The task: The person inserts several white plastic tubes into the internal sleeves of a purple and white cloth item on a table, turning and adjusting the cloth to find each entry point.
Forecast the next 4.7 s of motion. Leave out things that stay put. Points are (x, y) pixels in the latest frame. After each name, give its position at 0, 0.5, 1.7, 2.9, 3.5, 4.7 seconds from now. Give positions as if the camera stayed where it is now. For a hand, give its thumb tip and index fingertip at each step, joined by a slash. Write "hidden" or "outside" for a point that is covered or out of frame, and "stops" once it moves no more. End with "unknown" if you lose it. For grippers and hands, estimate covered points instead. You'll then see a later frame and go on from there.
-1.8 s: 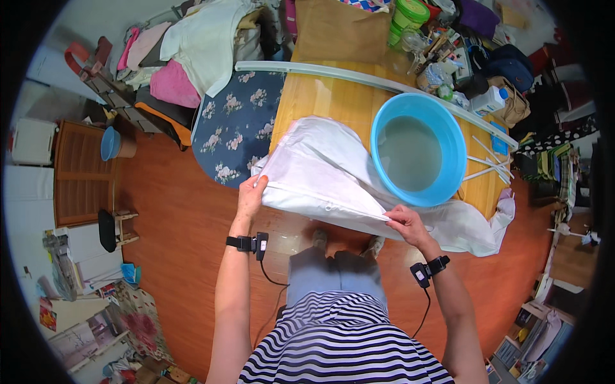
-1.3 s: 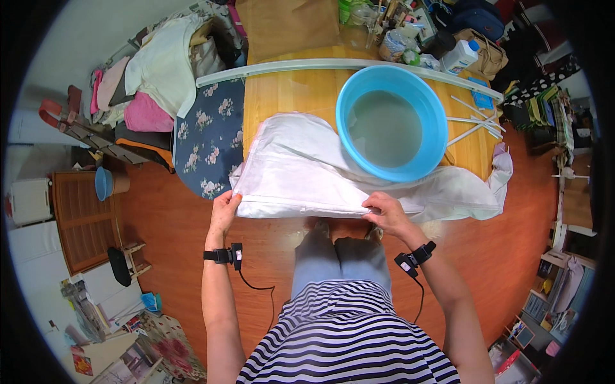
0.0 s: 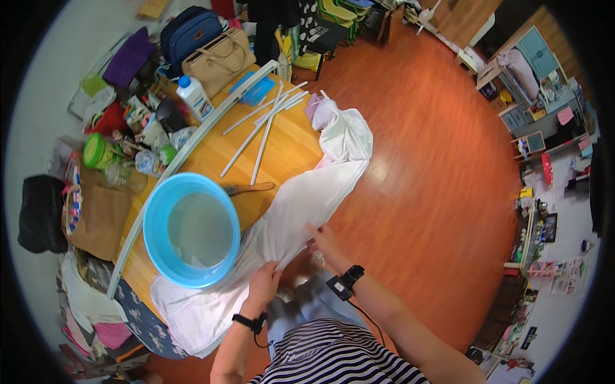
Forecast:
white and pale purple cloth: (279, 235) (284, 243) (296, 215) (283, 237) (287, 236) (299, 213)
white plastic tube: hidden hidden (334, 124) (233, 153) stops
left hand: (280, 272)/(277, 265) (286, 317)/(285, 306) (263, 305)/(258, 306) (279, 288)/(278, 287) (273, 303)/(270, 301) (295, 240)/(291, 240)
right hand: (309, 224)/(310, 229) (325, 205)/(313, 212) (335, 102)/(337, 106) (298, 214)/(296, 225) (316, 189)/(310, 195) (294, 223)/(291, 231)

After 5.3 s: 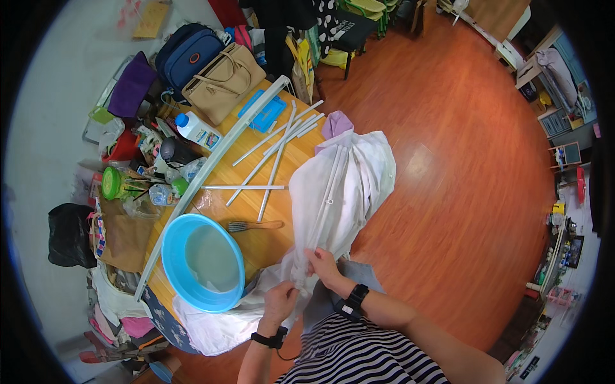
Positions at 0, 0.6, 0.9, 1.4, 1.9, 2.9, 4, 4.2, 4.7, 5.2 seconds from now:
white and pale purple cloth: (312, 240) (309, 234) (332, 216) (330, 193) (323, 186) (326, 182) (333, 188) (333, 188) (332, 190) (299, 204)
left hand: (298, 289)/(295, 288) (283, 277)/(278, 275) (323, 201)/(317, 202) (313, 214)/(313, 215) (309, 210)/(308, 207) (317, 189)/(315, 189) (323, 191)/(325, 188) (321, 193)/(324, 190) (326, 190)/(328, 192) (338, 170)/(331, 168)
right hand: (305, 249)/(303, 255) (305, 247)/(306, 256) (309, 258)/(309, 261) (337, 146)/(333, 143) (333, 139)/(331, 143) (341, 139)/(339, 140) (350, 147)/(346, 150) (351, 145)/(347, 148) (351, 146)/(347, 147) (352, 151)/(348, 149)

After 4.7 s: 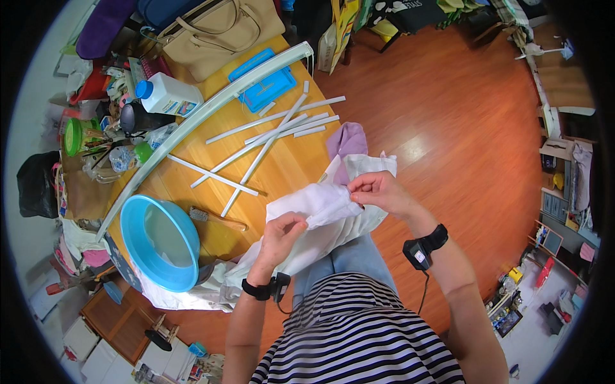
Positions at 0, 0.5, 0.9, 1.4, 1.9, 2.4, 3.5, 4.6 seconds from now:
white and pale purple cloth: (309, 235) (269, 242) (272, 247) (272, 243) (270, 242) stops
left hand: (304, 224)/(305, 225) (325, 217)/(319, 211) (326, 217)/(324, 214) (329, 211)/(326, 210) (328, 214)/(327, 210) (332, 211)/(329, 211) (334, 213)/(332, 214) (329, 211)/(331, 203)
right hand: (353, 197)/(348, 193) (351, 207)/(347, 198) (351, 199)/(347, 199) (349, 198)/(349, 198) (349, 199)/(346, 198) (350, 201)/(346, 200) (345, 211)/(339, 206) (342, 219)/(343, 210)

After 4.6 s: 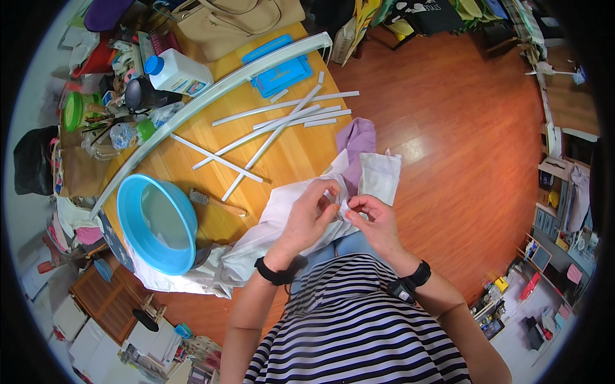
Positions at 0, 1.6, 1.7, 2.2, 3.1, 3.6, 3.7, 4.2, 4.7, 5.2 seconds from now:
white and pale purple cloth: (269, 235) (293, 243) (296, 242) (260, 239) (246, 272) (228, 266) (222, 271) (209, 257) (183, 272) (168, 288)
white plastic tube: hidden (331, 204) (333, 203) (480, 156) (251, 155) (251, 155) (251, 155) (251, 155) hidden hidden
left hand: (335, 205)/(337, 198) (318, 214)/(317, 200) (318, 215)/(317, 201) (323, 225)/(320, 215) (300, 230)/(291, 226) (246, 296)/(244, 293) (240, 303)/(238, 300) (210, 310)/(206, 308) (167, 283)/(162, 281) (155, 295)/(153, 292)
right hand: (346, 214)/(348, 206) (330, 210)/(329, 206) (332, 208)/(331, 204) (557, 166)/(553, 165) (370, 173)/(367, 170) (332, 198)/(320, 189) (281, 254)/(266, 246) (213, 266)/(213, 263) (208, 268)/(218, 268) (181, 293)/(183, 291)

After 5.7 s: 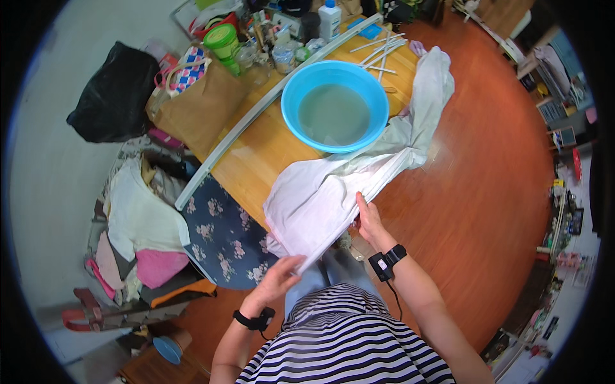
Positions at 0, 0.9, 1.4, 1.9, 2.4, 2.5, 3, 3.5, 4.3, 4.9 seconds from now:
white and pale purple cloth: (360, 178) (372, 177) (374, 181) (367, 183) (386, 161) (388, 160) (386, 160) (393, 155) (400, 147) (403, 146)
left hand: (298, 277)/(303, 259) (302, 273)/(304, 261) (310, 274)/(306, 269) (344, 235)/(345, 227) (383, 190)/(370, 190) (378, 191)/(367, 192) (378, 201)/(366, 203) (386, 183)/(372, 187) (389, 162)/(378, 167) (392, 156)/(383, 163)
right hand: (358, 194)/(348, 202) (340, 225)/(327, 224) (354, 225)/(343, 221) (338, 238)/(330, 239) (330, 245)/(322, 248) (335, 246)/(325, 249) (361, 224)/(349, 226) (337, 245)/(338, 239) (361, 220)/(353, 222) (361, 212)/(355, 218)

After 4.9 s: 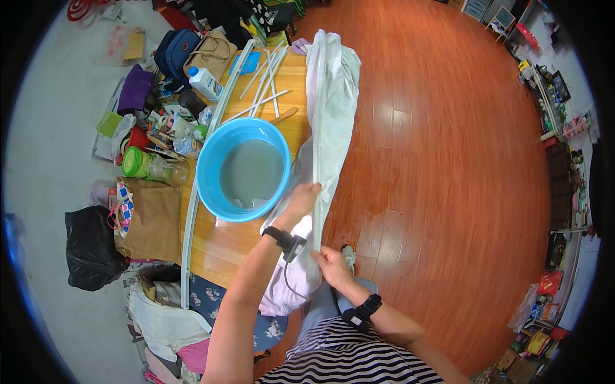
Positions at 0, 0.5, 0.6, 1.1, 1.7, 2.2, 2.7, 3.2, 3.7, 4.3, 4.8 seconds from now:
white and pale purple cloth: (322, 168) (323, 162) (323, 164) (324, 154) (327, 149) (321, 164) (328, 149) (324, 141) (326, 136) (333, 124) (326, 122)
left hand: (318, 183)/(315, 193) (320, 170)/(315, 185) (319, 175)/(313, 187) (318, 161)/(314, 172) (328, 160)/(325, 165) (329, 137)/(329, 148) (327, 121)/(326, 134) (324, 126)/(325, 136) (329, 118)/(326, 131) (330, 114)/(326, 125) (312, 96)/(311, 106)
right hand: (310, 256)/(309, 262) (315, 230)/(314, 237) (314, 229)/(316, 238) (320, 229)/(319, 239) (320, 207)/(324, 220) (326, 207)/(328, 216) (327, 192)/(326, 203) (314, 197)/(319, 210) (322, 166)/(325, 175) (325, 155)/(326, 166) (324, 182)/(327, 188)

